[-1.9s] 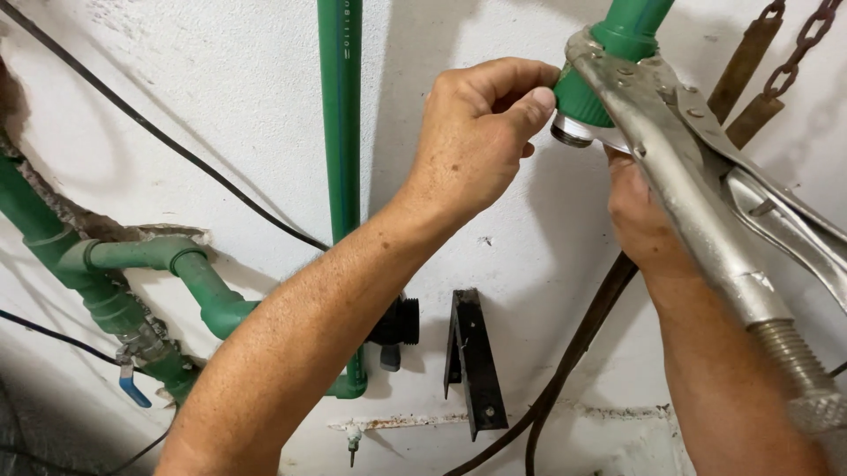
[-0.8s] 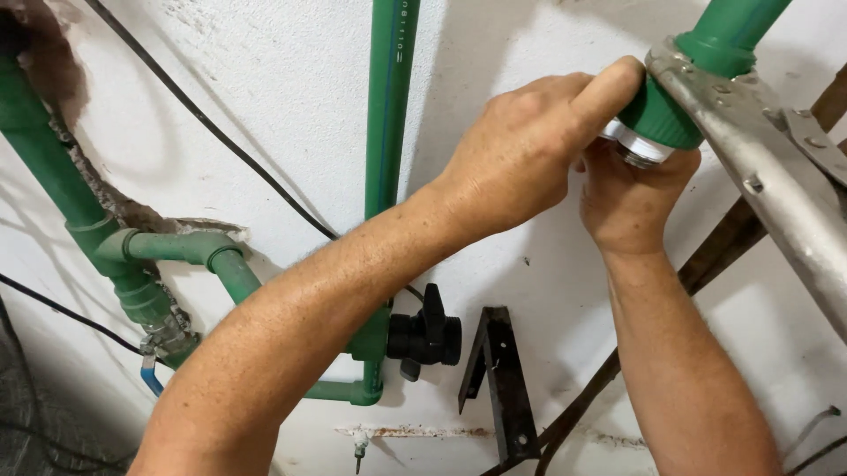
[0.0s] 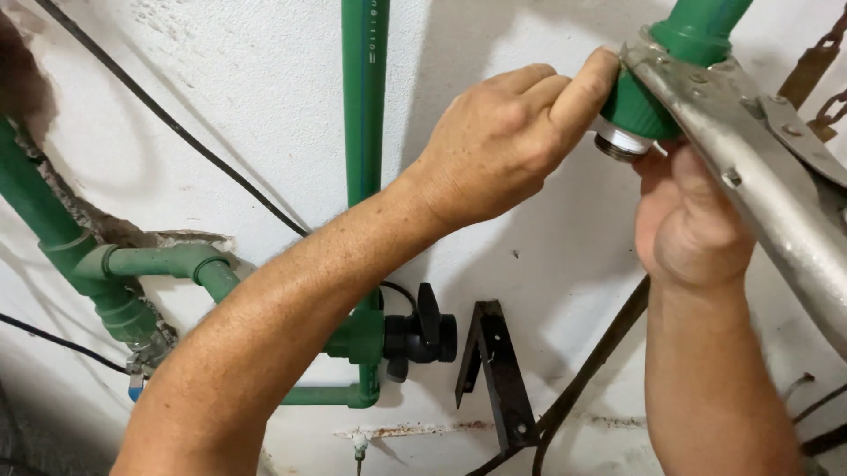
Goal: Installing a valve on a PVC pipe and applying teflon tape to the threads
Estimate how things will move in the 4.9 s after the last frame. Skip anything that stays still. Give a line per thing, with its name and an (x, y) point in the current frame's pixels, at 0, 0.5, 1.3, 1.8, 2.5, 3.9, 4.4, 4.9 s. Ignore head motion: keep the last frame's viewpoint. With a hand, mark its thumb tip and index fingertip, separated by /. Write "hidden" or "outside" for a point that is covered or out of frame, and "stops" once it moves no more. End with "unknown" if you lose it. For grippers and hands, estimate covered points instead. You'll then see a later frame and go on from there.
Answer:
white teflon tape spool: hidden hidden hidden hidden hidden (651, 176) (677, 184) (695, 200)
left hand: (537, 98)/(605, 51) (515, 103)/(568, 104) (555, 107)/(566, 131) (624, 145)/(622, 153) (687, 182)/(688, 163) (631, 93)/(651, 85) (643, 100)/(661, 96) (646, 105)/(665, 98)
right hand: (685, 147)/(685, 64) (655, 111)/(663, 62) (657, 117)/(669, 59) (658, 121)/(666, 113) (689, 189)/(746, 135) (659, 152)/(663, 172) (682, 153)/(711, 139) (694, 181)/(709, 153)

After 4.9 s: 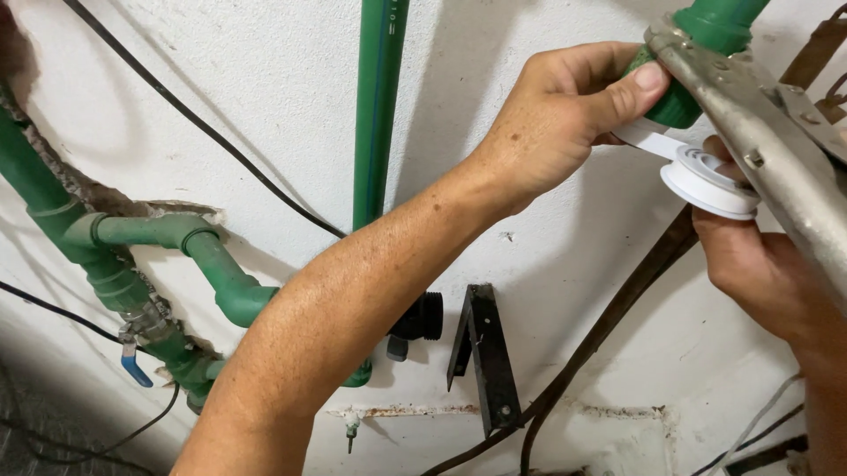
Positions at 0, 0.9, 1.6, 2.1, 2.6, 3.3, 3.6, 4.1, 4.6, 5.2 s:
white teflon tape spool: (709, 185) (693, 154) hidden hidden hidden hidden (589, 99) (577, 99) stops
left hand: (662, 77)/(684, 71) (661, 69)/(688, 61) (646, 66)/(676, 63) (551, 146)/(651, 37) (564, 110)/(605, 60) (583, 93)/(586, 93) (579, 100)/(587, 92) (570, 109)/(560, 106) (564, 112)/(555, 104) (561, 110)/(544, 103)
right hand: (710, 164)/(727, 135) (682, 120)/(689, 69) (710, 107)/(755, 95) (613, 103)/(635, 53) (586, 108)/(601, 96) (673, 118)/outside (650, 84)/(668, 13) (659, 92)/(681, 19) (664, 97)/(682, 26) (657, 100)/(682, 21)

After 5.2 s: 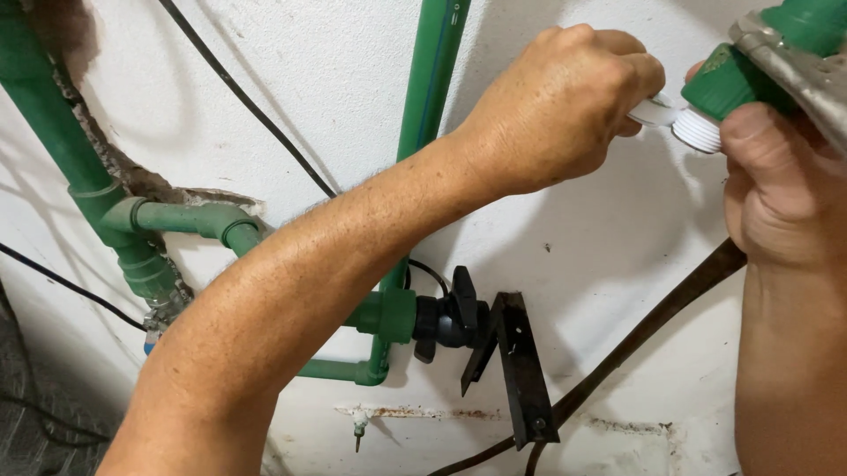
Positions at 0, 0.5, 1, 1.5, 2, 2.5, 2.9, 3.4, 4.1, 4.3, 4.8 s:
white teflon tape spool: (644, 111) (656, 109) (660, 125) (680, 138) (727, 152) (711, 159) (700, 163) (737, 187) (808, 210) (791, 208) (765, 199)
left hand: (625, 117)/(612, 109) (628, 117)/(616, 104) (639, 127)/(624, 118) (649, 135)/(643, 131) (643, 143)/(671, 153) (711, 129)/(718, 167) (665, 175)/(743, 88) (767, 117)/(797, 88) (758, 118)/(777, 96) (761, 118)/(780, 102) (760, 119)/(776, 93)
right hand: (730, 114)/(762, 36) (741, 120)/(769, 35) (738, 121)/(764, 40) (741, 127)/(768, 44) (754, 124)/(820, 105) (685, 178)/(747, 152) (728, 146)/(737, 133) (725, 141)/(755, 166) (781, 162)/(803, 107) (773, 185)/(779, 165) (783, 203)/(815, 161)

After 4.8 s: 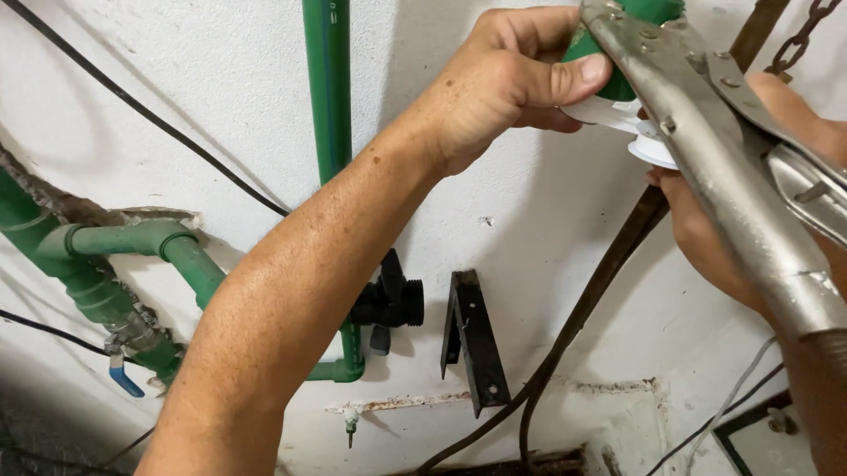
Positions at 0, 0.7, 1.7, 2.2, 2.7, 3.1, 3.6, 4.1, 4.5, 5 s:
white teflon tape spool: (656, 148) hidden hidden hidden hidden hidden hidden hidden hidden (640, 244)
left hand: (610, 70)/(631, 44) (612, 77)/(631, 53) (616, 85)/(623, 66) (616, 80)/(613, 61) (617, 80)/(608, 74) (595, 91)/(568, 58) (548, 63)/(514, 9) (566, 71)/(506, 19) (558, 71)/(510, 32) (582, 93)/(599, 24)
right hand: (672, 149)/(692, 105) (671, 153)/(705, 170) (645, 146)/(672, 158) unknown

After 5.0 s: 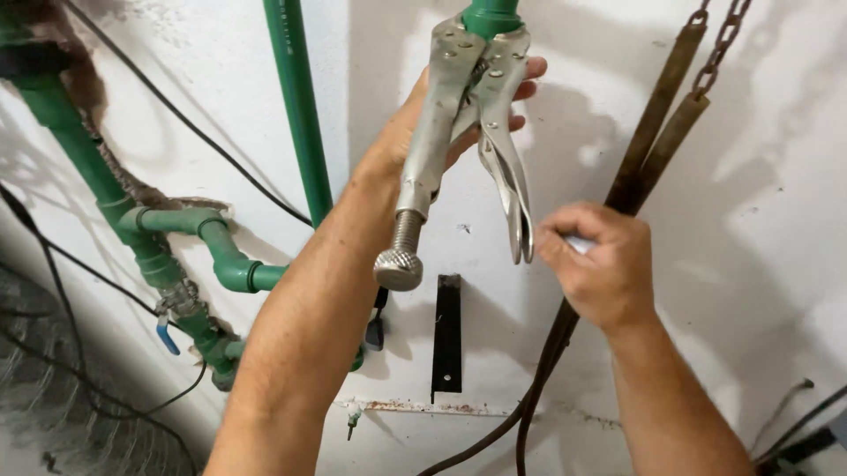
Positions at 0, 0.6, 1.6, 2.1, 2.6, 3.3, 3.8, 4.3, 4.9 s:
white teflon tape spool: (577, 243) (562, 421) outside outside outside outside outside outside outside
left hand: (506, 110)/(525, 56) (464, 93)/(511, 72) (493, 125)/(491, 62) (431, 116)/(498, 77) (457, 114)/(507, 85) (476, 115)/(481, 49) (405, 240)/(364, 197) outside/(442, 475) outside
right hand: (536, 228)/(541, 232) (521, 403)/(522, 412) outside outside outside outside (498, 475)/(483, 467) outside outside

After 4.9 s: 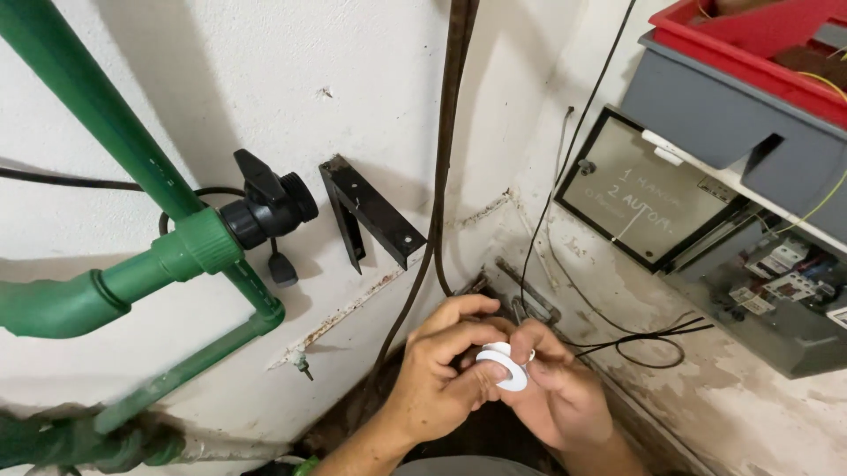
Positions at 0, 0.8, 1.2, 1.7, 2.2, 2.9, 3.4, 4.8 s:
white teflon tape spool: (502, 368) (623, 382) (667, 428) (662, 423) (609, 446) outside outside outside
lime green tape cover ring: hidden outside outside outside (679, 442) outside outside outside
left hand: (506, 362)/(506, 341) (626, 386)/(612, 367) (674, 431)/(652, 408) (670, 438)/(651, 402) (608, 452)/(596, 425) outside outside (678, 452)/(680, 449)
right hand: (533, 361)/(517, 363) (758, 454)/(722, 417) outside outside (667, 427)/(631, 400) outside outside outside

